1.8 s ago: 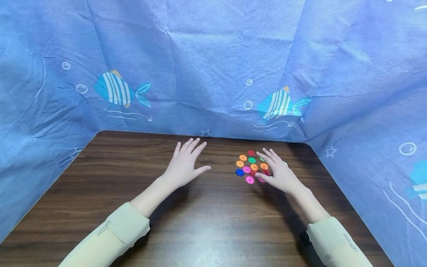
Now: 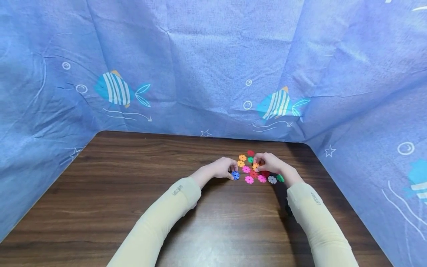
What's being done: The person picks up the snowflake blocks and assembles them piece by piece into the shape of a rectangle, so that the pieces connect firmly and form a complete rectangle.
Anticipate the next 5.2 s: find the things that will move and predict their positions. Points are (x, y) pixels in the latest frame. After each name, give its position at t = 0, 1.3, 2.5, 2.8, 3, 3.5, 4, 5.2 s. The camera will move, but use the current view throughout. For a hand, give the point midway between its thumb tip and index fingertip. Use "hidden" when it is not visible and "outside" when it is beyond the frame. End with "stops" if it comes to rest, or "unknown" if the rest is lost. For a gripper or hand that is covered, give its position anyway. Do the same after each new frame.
blue snowflake block: (236, 176) (220, 168) (207, 170) (206, 171) (207, 172) (207, 174) (209, 176) (193, 171)
orange snowflake block: (256, 166) (243, 160) (222, 170) (217, 174) (216, 174) (214, 176) (215, 179) (201, 173)
left hand: (235, 177) (218, 170) (206, 173) (207, 175) (207, 176) (208, 177) (209, 179) (194, 175)
right hand: (256, 168) (244, 160) (221, 169) (218, 172) (216, 172) (214, 174) (215, 177) (239, 168)

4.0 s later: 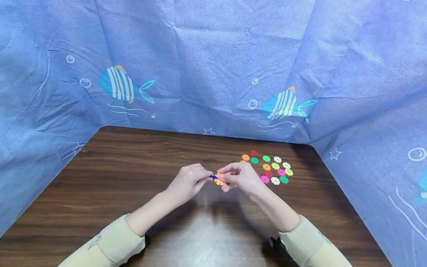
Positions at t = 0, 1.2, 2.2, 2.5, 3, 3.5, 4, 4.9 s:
blue snowflake block: (213, 177) (197, 171) (190, 169) (190, 169) (192, 166) (194, 166) (199, 166) (204, 168)
orange snowflake block: (220, 179) (205, 173) (198, 170) (198, 170) (201, 168) (203, 168) (208, 168) (213, 169)
pink snowflake block: (253, 180) (253, 180) (252, 179) (253, 179) (251, 176) (247, 167) (237, 165) (224, 169)
left hand: (213, 180) (198, 175) (190, 173) (191, 173) (193, 169) (195, 168) (201, 169) (206, 169)
right hand: (219, 177) (244, 169) (250, 181) (251, 180) (251, 176) (245, 167) (237, 165) (225, 169)

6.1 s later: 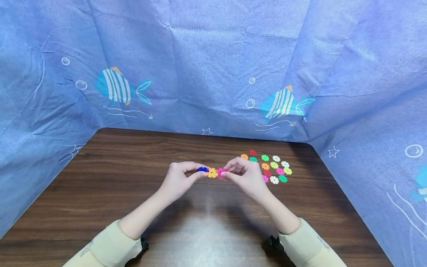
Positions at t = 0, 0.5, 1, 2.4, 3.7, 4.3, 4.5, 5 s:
blue snowflake block: (203, 171) (204, 173) (202, 175) (193, 172) (192, 170) stops
orange snowflake block: (212, 173) (213, 176) (212, 176) (202, 174) (201, 171) (198, 169) (200, 169) (202, 169)
pink snowflake block: (222, 173) (221, 176) (220, 176) (211, 174) (210, 172) (208, 167) (209, 167) (212, 166)
pink snowflake block: (263, 179) (263, 179) (263, 179) (263, 179) (263, 176) (257, 167) (254, 164) (242, 165)
right hand: (222, 174) (221, 177) (221, 176) (264, 174) (265, 177) (258, 167) (254, 164) (241, 162)

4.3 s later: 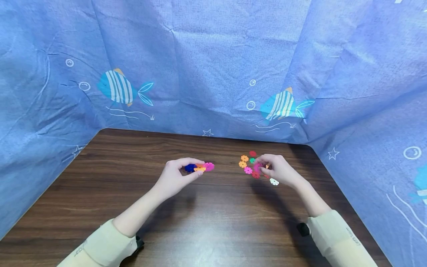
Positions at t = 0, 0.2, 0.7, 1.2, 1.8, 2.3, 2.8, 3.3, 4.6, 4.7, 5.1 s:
orange snowflake block: (199, 169) (201, 169) (203, 169) (208, 172) (207, 172) (203, 171) (202, 172) (202, 171) (198, 171) stops
pink snowflake block: (209, 167) (210, 167) (213, 167) (216, 169) (216, 171) (214, 173) (214, 175) (214, 174) (208, 172) stops
pink snowflake block: (258, 168) (254, 165) (243, 165) (230, 168) (225, 172) (223, 173) (222, 175) (222, 175) (216, 174) stops
left hand: (204, 169) (205, 170) (207, 169) (211, 172) (213, 174) (214, 175) (214, 176) (214, 174) (208, 175) stops
right hand: (258, 168) (254, 165) (241, 163) (229, 166) (224, 170) (222, 171) (222, 172) (222, 171) (247, 160) (250, 160) (255, 167)

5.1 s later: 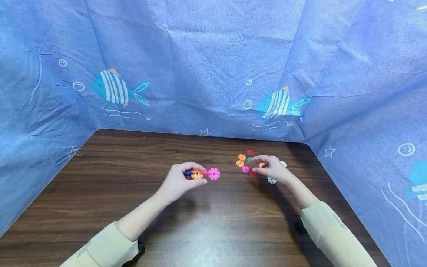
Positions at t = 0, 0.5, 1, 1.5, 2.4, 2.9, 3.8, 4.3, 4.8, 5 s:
red snowflake block: (253, 174) (253, 173) (253, 174) (253, 172) (249, 163) (236, 164) (221, 173) stops
right hand: (252, 166) (253, 174) (255, 175) (255, 175) (249, 164) (236, 165) (221, 176) (221, 178) (222, 174) (228, 169)

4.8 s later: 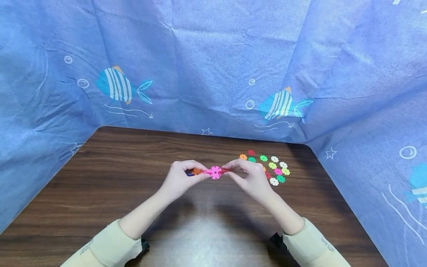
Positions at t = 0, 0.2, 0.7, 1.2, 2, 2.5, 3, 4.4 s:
pink snowflake block: (207, 171) (203, 170) (200, 168) (199, 166) (200, 169) stops
pink snowflake block: (216, 172) (212, 171) (209, 169) (207, 165) (209, 168) stops
red snowflake block: (225, 171) (222, 170) (218, 167) (215, 161) (217, 165) (217, 167) stops
pink snowflake block: (246, 169) (246, 169) (246, 169) (246, 169) (245, 169) (246, 168) (245, 158) (228, 166)
left hand: (209, 174) (206, 173) (203, 171) (201, 168) (202, 172) stops
right hand: (225, 172) (232, 168) (247, 163) (250, 166) (245, 171) (247, 168) (246, 160) (228, 164)

